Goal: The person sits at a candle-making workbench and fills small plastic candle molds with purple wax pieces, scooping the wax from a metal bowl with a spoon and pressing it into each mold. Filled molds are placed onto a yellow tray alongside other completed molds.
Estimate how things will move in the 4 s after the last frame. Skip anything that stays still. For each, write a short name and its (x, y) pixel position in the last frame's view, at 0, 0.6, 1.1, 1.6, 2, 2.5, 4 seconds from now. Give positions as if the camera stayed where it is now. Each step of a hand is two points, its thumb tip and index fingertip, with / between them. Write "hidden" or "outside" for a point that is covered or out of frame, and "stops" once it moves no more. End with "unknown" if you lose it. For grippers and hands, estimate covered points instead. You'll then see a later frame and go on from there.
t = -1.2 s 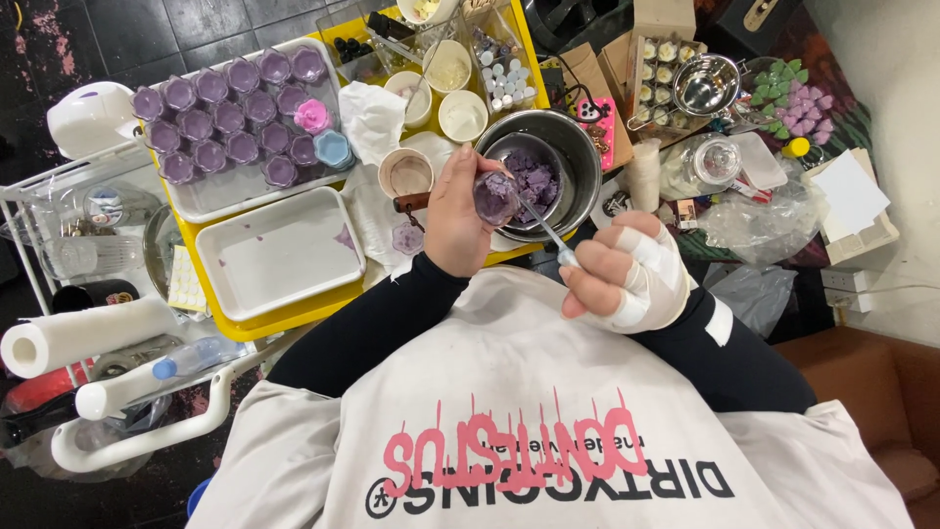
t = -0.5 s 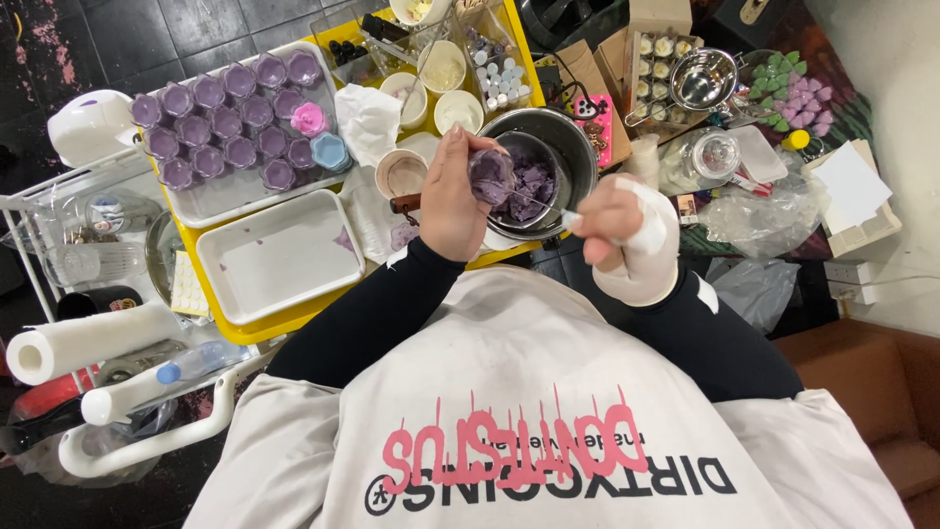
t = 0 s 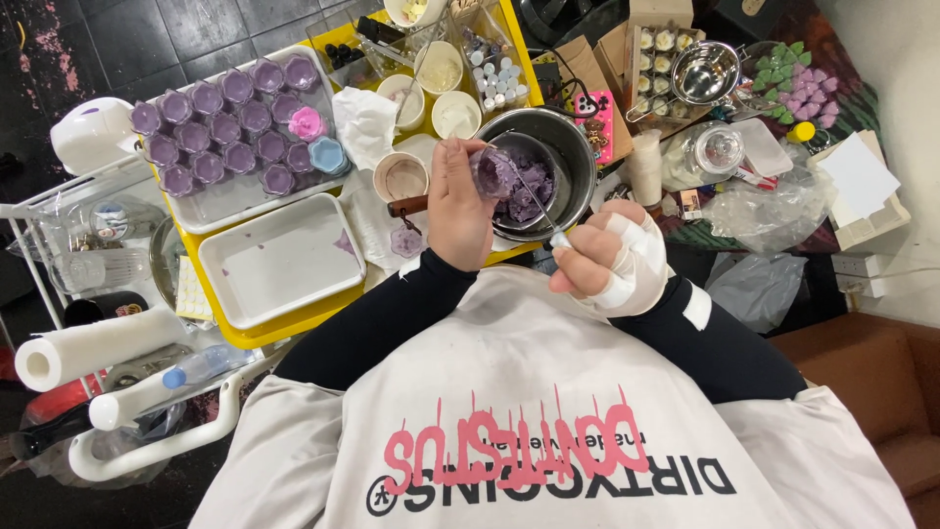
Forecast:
small clear plastic candle mold with purple wax: (493, 172) (495, 184) (499, 180) (461, 162) (394, 215) (382, 276) (329, 266)
thin metal spatula with pale handle: (546, 217) (565, 203) (583, 181) (605, 172) (559, 218) (569, 230) (594, 205)
left hand: (450, 145)/(481, 147) (457, 155)/(485, 165) (469, 150)/(492, 157) (428, 134)/(449, 138) (351, 172)/(389, 180) (322, 234)/(397, 241) (355, 270)/(321, 250)
right hand: (538, 277)/(559, 254) (578, 207)/(586, 212) (645, 150)/(627, 170) (686, 149)/(660, 173) (566, 248)/(569, 237) (573, 247)/(569, 232) (605, 223)/(606, 208)

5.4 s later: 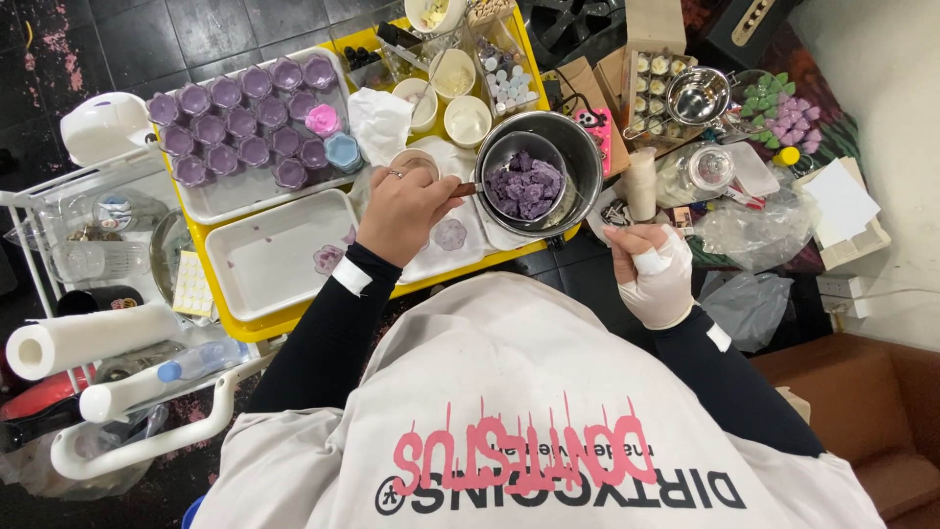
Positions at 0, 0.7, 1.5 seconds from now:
right hand: (609, 239)/(608, 233) (611, 237)/(608, 229) (607, 248)/(586, 234)

